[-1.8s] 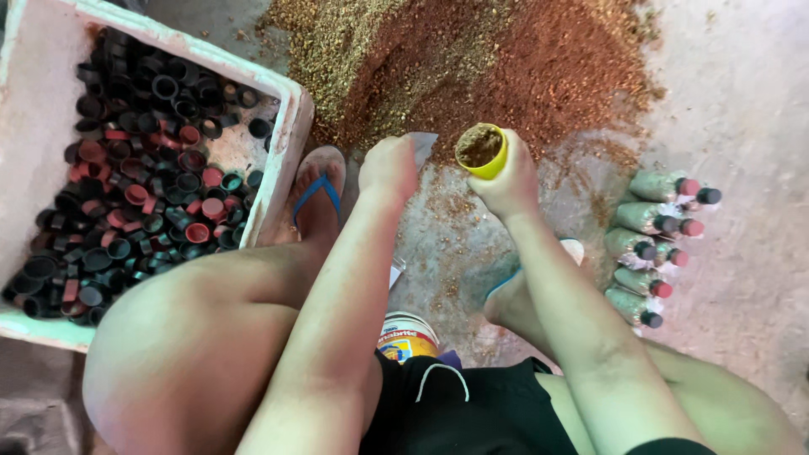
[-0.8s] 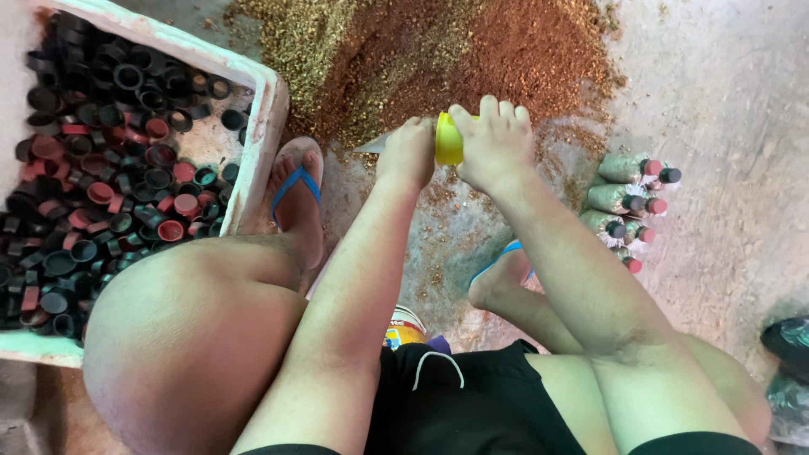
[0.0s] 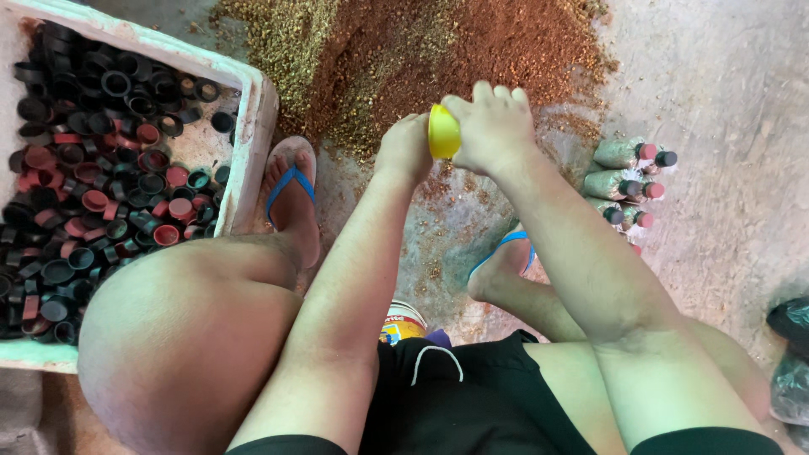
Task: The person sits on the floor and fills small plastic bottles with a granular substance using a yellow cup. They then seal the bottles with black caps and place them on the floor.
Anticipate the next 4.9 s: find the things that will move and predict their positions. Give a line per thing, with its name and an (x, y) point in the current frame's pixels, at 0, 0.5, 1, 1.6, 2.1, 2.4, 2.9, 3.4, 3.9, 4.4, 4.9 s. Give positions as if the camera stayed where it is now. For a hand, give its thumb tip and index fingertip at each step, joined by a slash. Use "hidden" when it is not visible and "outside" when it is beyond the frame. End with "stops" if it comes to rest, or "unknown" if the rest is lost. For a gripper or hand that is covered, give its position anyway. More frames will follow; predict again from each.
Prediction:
yellow plastic cup: (446, 133) (476, 155) (438, 168) (471, 107) (451, 128) (449, 125) (450, 132) (482, 169) (482, 168) (487, 183) (487, 183)
small clear plastic bag: (395, 146) (425, 140) (418, 134) (421, 131) (423, 130) (424, 130) (425, 129) (410, 154) (415, 148) (399, 165) (403, 169)
left hand: (418, 146)/(434, 133) (413, 149)/(420, 142) (408, 136)/(416, 124) (405, 139)/(415, 114) (431, 142)/(434, 136) (430, 137)/(436, 132) (421, 141)/(429, 131) (406, 161)/(410, 137) (409, 156)/(412, 131) (376, 166)/(374, 178) (381, 168)/(374, 172)
right hand: (451, 156)/(448, 106) (461, 174)/(488, 141) (429, 175)/(449, 168) (463, 129)/(488, 81) (464, 129)/(451, 111) (468, 126)/(452, 109) (469, 155)/(459, 104) (457, 175)/(507, 153) (469, 159)/(486, 157) (420, 163)/(419, 172) (429, 168)/(427, 182)

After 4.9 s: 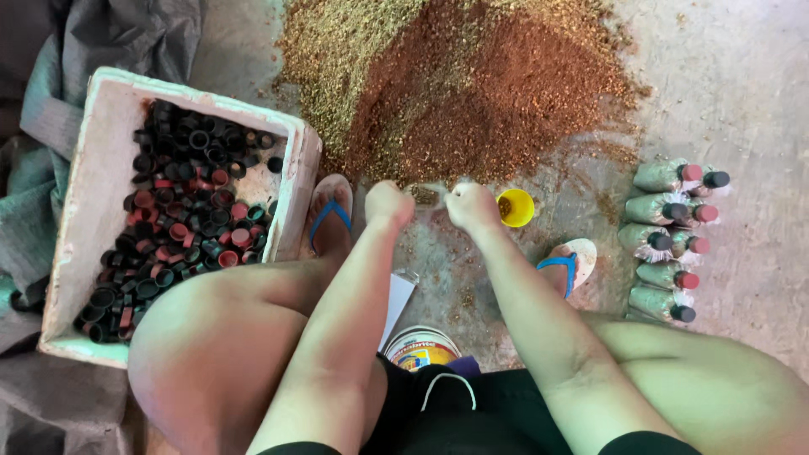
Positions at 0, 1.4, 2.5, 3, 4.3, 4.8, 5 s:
small clear plastic bag: (427, 197) (450, 201) (423, 179) (415, 182) (444, 103) (456, 104) (466, 148)
left hand: (408, 197)/(402, 201) (460, 205)/(453, 191) (380, 180)/(375, 175) (375, 174)/(371, 168) (474, 186)/(457, 114) (462, 126)/(459, 80) (481, 153)/(438, 105)
right hand: (450, 195)/(450, 208) (456, 176)/(446, 179) (409, 176)/(426, 183) (406, 183)/(417, 186) (513, 102)/(431, 5) (429, 185)/(461, 106) (446, 197)/(486, 136)

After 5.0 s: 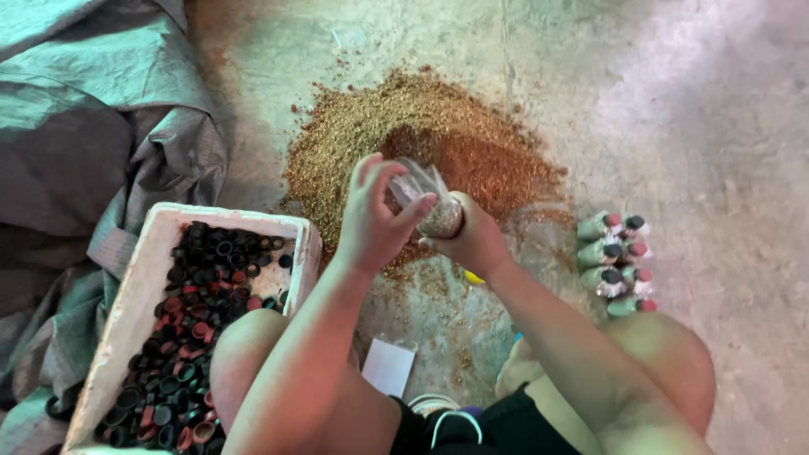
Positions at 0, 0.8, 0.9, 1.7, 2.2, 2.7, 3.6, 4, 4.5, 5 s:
small clear plastic bag: (429, 202) (402, 214) (403, 212) (411, 217) (418, 205) (412, 211) (414, 230) (420, 233) (419, 233) (415, 238)
left hand: (434, 194)/(404, 175) (388, 182)/(392, 191) (386, 182)/(393, 192) (400, 185)/(402, 194) (400, 163)/(406, 181) (403, 168)/(410, 183) (417, 196)/(414, 207) (423, 201)/(421, 216) (420, 209)/(417, 214) (419, 215)/(417, 218)
right hand: (423, 244)/(444, 199) (432, 216)/(418, 218) (430, 214)/(418, 225) (427, 225)/(431, 231) (446, 216)/(446, 220) (439, 221)/(422, 203) (423, 241)/(419, 241) (421, 242)/(419, 242) (424, 242)/(416, 231) (426, 254)/(415, 250)

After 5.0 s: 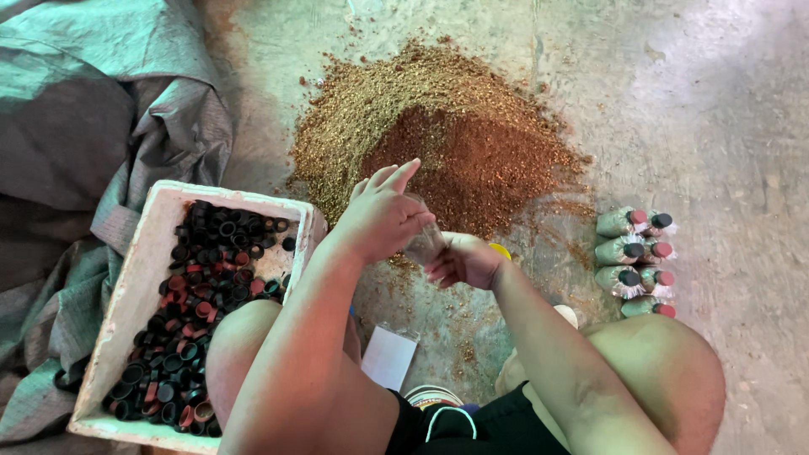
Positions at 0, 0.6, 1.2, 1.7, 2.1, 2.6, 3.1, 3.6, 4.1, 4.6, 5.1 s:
small clear plastic bag: (425, 240) (438, 250) (430, 208) (411, 204) (408, 209) (408, 218) (406, 224) (416, 224) (419, 216) (414, 222) (418, 222)
left hand: (428, 219)/(427, 220) (452, 240)/(444, 245) (423, 181)/(429, 194) (385, 185)/(397, 189) (378, 186)/(389, 194) (384, 193)/(395, 202) (386, 195)/(397, 208) (406, 202)/(404, 218) (400, 193)/(411, 204) stops
right hand: (436, 255)/(425, 250) (443, 215)/(421, 238) (460, 194)/(463, 182) (451, 205)/(439, 218) (447, 212)/(437, 229) (441, 230)/(434, 243) (435, 235)/(438, 254) (437, 233)/(444, 248) (449, 224)/(451, 231) (452, 230)/(431, 205) (439, 238)/(428, 226)

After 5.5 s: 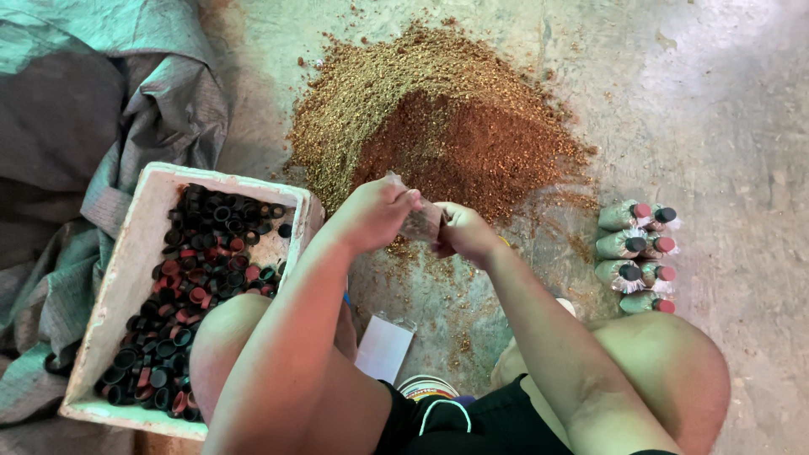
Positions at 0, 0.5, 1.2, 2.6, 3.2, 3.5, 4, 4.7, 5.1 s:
small clear plastic bag: (421, 220) (418, 227) (428, 207) (443, 207) (438, 229) (429, 236) (426, 233) (426, 234) (436, 234)
left hand: (419, 193)/(415, 205) (418, 200)/(410, 210) (392, 172)/(401, 172) (456, 249)/(438, 218) (449, 255)/(440, 231) (391, 246)/(386, 235) (367, 229)/(363, 227) (372, 229)/(368, 226) (435, 226)/(429, 226)
right hand: (432, 233)/(425, 211) (403, 270)/(412, 198) (407, 256)/(425, 206) (438, 201)/(426, 173) (422, 209)/(442, 221) (416, 229)/(427, 237) (409, 225)/(426, 235) (407, 236)/(423, 235) (445, 232)/(447, 228)

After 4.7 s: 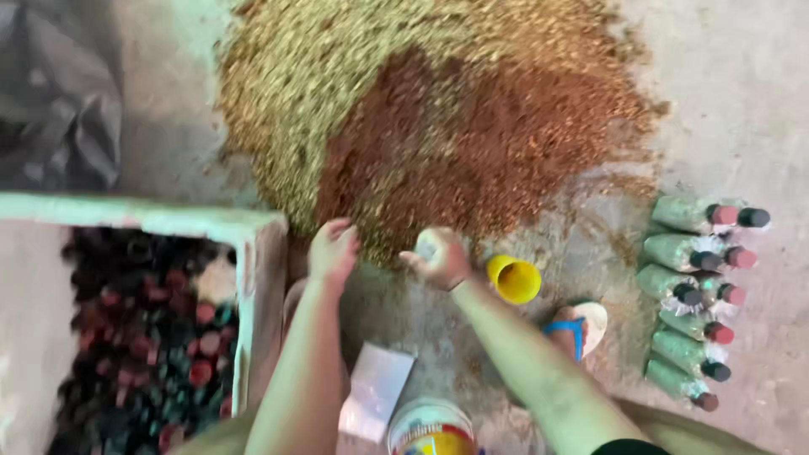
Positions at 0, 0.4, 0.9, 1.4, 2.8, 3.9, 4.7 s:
yellow plastic cup: (513, 278) (513, 278) (513, 278) (518, 275) (449, 208) (429, 270) (413, 289)
small clear plastic bag: (427, 249) (440, 247) (435, 268) (428, 254) (410, 256) (411, 256) (398, 267)
left hand: (355, 230)/(349, 223) (440, 242)/(430, 233) (422, 271)/(414, 262) (409, 242)/(401, 251) (393, 264)/(395, 275) (405, 257)/(408, 261) (391, 265)/(391, 270)
right hand: (401, 253)/(423, 248) (453, 244)/(455, 236) (458, 268)/(455, 237) (487, 290)/(514, 301) (433, 230)/(464, 195) (464, 275)/(429, 249) (444, 289)/(411, 267)

